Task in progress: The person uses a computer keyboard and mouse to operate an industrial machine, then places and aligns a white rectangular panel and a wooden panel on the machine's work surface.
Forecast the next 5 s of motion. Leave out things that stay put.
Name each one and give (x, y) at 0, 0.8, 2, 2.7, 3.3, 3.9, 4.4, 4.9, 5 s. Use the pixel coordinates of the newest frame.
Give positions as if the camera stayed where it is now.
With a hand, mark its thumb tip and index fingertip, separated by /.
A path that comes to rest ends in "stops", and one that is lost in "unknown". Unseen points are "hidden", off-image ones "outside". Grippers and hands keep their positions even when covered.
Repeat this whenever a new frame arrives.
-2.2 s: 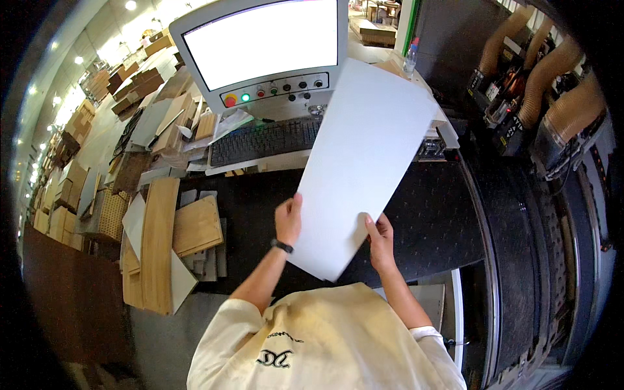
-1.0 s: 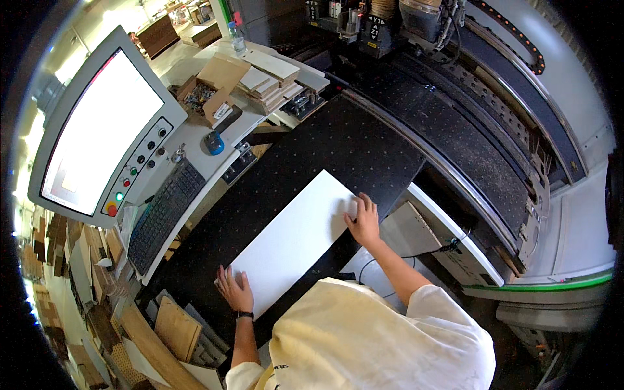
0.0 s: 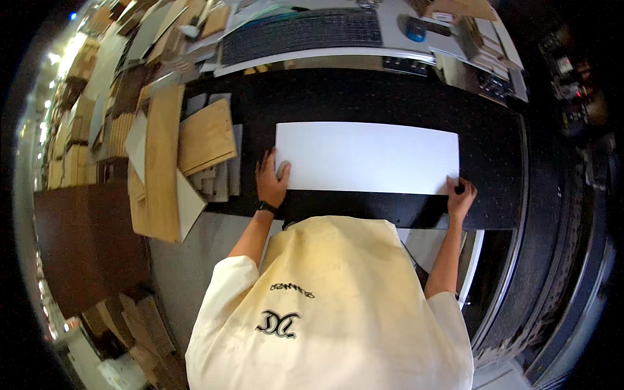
white rectangular panel with notched corners: (369, 158) (367, 153) (369, 145) (376, 145) (378, 149) (391, 146) (394, 142) (400, 144) (400, 144)
long grooved wooden panel: (163, 161) (163, 161) (163, 161) (163, 161) (164, 167) (165, 168) (165, 173) stops
left hand: (286, 166)/(274, 150) (288, 166)/(276, 152) (235, 155)/(225, 147) (174, 223)/(179, 224) (164, 215)/(175, 209) (166, 211)/(175, 204) (167, 212)/(175, 203) (177, 224)/(181, 213) (179, 230)/(183, 219)
right hand: (447, 179)/(461, 178) (369, 121)/(373, 116) (401, 157)/(403, 145) (343, 127)/(343, 114) (346, 129)/(354, 112) (361, 125)/(371, 109) (358, 117)/(366, 104) (331, 109)/(339, 93) (301, 108)/(307, 89)

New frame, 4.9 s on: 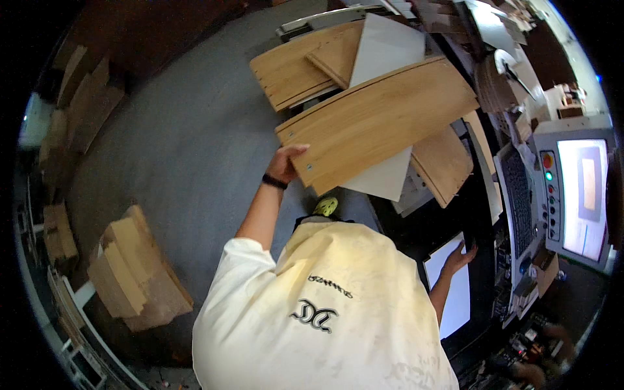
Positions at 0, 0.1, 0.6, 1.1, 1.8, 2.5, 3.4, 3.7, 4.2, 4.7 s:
white rectangular panel with notched corners: (451, 287) (451, 287) (451, 287) (451, 287) (451, 287) (451, 287) (455, 282) (451, 278) (444, 252) (437, 266)
long grooved wooden panel: (378, 123) (379, 124) (416, 175) (474, 280) (492, 335) (472, 322) (463, 339) (462, 336) (484, 329) (434, 340)
left hand: (304, 148)/(311, 139) (298, 155)/(305, 144) (284, 174)/(297, 147) (389, 202)/(402, 186) (454, 270)/(458, 258) (449, 272)/(452, 262) (443, 261)/(447, 258) (438, 258)/(443, 254) (428, 266)/(445, 249) (416, 248)/(434, 233)
right hand: (464, 241)/(475, 239) (465, 227)/(477, 224) (482, 217)/(470, 195) (481, 332)/(481, 310) (479, 370)/(485, 363) (475, 362)/(480, 354) (486, 365)/(486, 356) (488, 363)/(486, 356) (491, 376)/(490, 365) (438, 381)/(436, 372)

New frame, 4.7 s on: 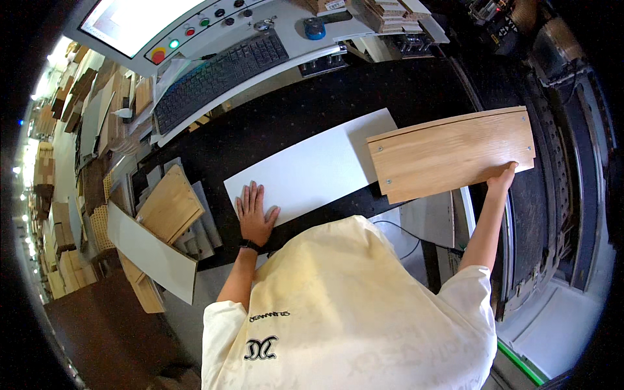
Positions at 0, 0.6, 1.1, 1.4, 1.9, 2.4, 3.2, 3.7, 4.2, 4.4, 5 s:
white rectangular panel with notched corners: (314, 171) (333, 163) (338, 167) (337, 167) (346, 160) (353, 143) (364, 157) (356, 168) (356, 152) (336, 145) (301, 129)
long grooved wooden panel: (455, 153) (465, 165) (458, 170) (456, 168) (457, 175) (467, 208) (464, 208) (455, 199) (460, 204) (464, 199) (478, 184)
left hand: (276, 208)/(261, 186) (270, 216)/(254, 190) (266, 217)/(254, 190) (265, 217)/(254, 190) (281, 194)/(266, 161) (295, 181)/(264, 149) (324, 190)/(297, 163) (320, 198)/(288, 180) (312, 214)/(329, 174) (315, 210)/(323, 170) (339, 198)/(327, 158)
right hand: (518, 162)/(506, 156) (513, 176)/(505, 171) (508, 167)/(502, 170) (499, 164)/(500, 168) (500, 182)/(496, 185) (506, 236)/(500, 227) (500, 232)/(495, 225) (497, 222)/(490, 214) (503, 224)/(497, 219) (514, 213)/(511, 213) (527, 174)/(527, 178)

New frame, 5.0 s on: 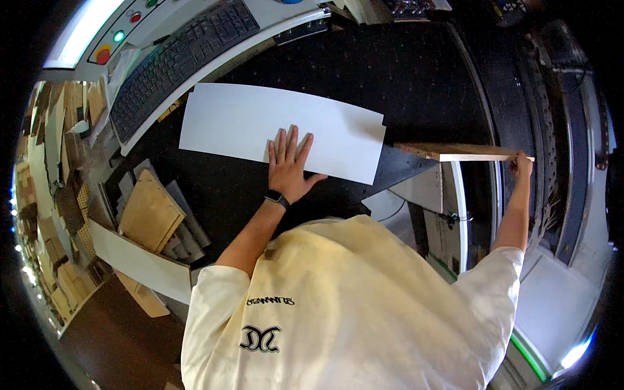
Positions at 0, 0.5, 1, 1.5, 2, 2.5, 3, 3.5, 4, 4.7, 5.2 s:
white rectangular panel with notched corners: (283, 127) (280, 124) (282, 124) (282, 121) (282, 118) (284, 117) (285, 113) (288, 124) hidden hidden (298, 120)
long grooved wooden panel: (466, 152) (441, 116) (427, 107) (439, 111) (437, 97) (441, 100) (449, 103) (453, 103) (450, 100) stops
left hand: (324, 176)/(309, 134) (321, 163)/(302, 125) (323, 159)/(299, 124) unknown
right hand: (518, 149)/(518, 153) (494, 87)/(494, 96) (472, 72)/(477, 83) (466, 86)/(473, 75) (409, 131)/(423, 99) (411, 133)/(425, 101) (414, 134)/(431, 100) (418, 134)/(437, 99) (405, 132)/(424, 98) (409, 129)/(423, 99) (405, 137)/(421, 100)

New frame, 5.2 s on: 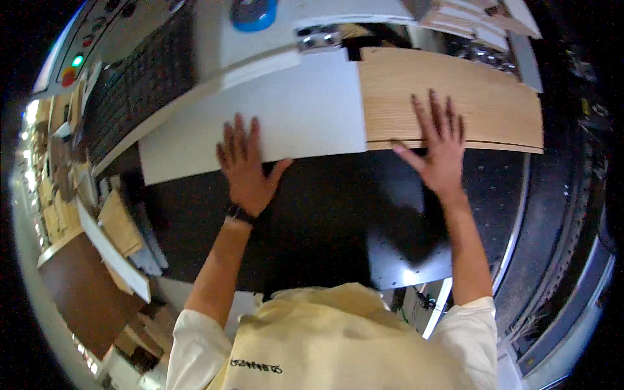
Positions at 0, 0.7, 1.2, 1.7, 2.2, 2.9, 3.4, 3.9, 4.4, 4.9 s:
long grooved wooden panel: (453, 100) (453, 100) (452, 99) (443, 94) (441, 94) (441, 95) (442, 95) (441, 97) (443, 98) (445, 101)
left hand: (288, 158)/(252, 119) (255, 165)/(235, 121) (261, 167)/(242, 123) (322, 162)/(324, 127) (320, 170)/(321, 131) (292, 169)/(294, 122) (292, 170)/(292, 124) (295, 169)/(293, 123) (295, 168)/(294, 123) (352, 166)/(350, 129)
right hand: (394, 147)/(417, 98) (480, 119)/(497, 104) (482, 121)/(499, 108) (362, 159)/(370, 109) (361, 159)/(366, 112) (365, 159)/(362, 107) (385, 83)/(393, 56) (367, 80)/(388, 48) (368, 81)/(388, 50) (374, 74)/(391, 51)

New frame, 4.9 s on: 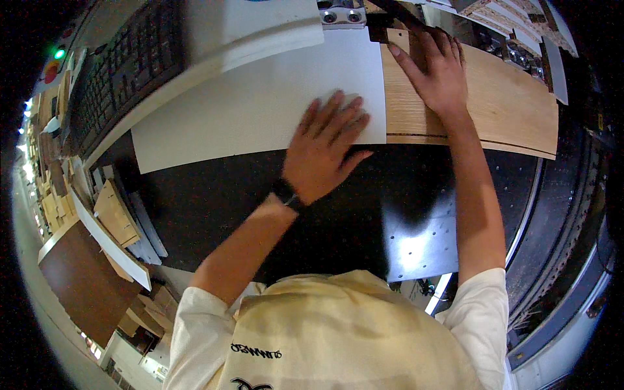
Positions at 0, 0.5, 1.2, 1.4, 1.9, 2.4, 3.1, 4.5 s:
white rectangular panel with notched corners: (261, 101) (264, 99) (263, 99) (264, 99) (264, 99) (264, 95) (259, 99) (249, 99)
left hand: (365, 157)/(366, 115) (382, 150)/(387, 116) (382, 150)/(386, 116) (380, 149)/(386, 116) (380, 150)/(387, 117) (380, 147)/(388, 115) (370, 139)/(378, 109) (310, 142)/(310, 107)
right hand: (397, 53)/(418, 29) (391, 54)/(416, 30) (390, 54)/(414, 27) (394, 52)/(415, 28) (391, 54)/(414, 32) (397, 52)/(422, 30) (502, 143)/(526, 149) (498, 134)/(521, 137)

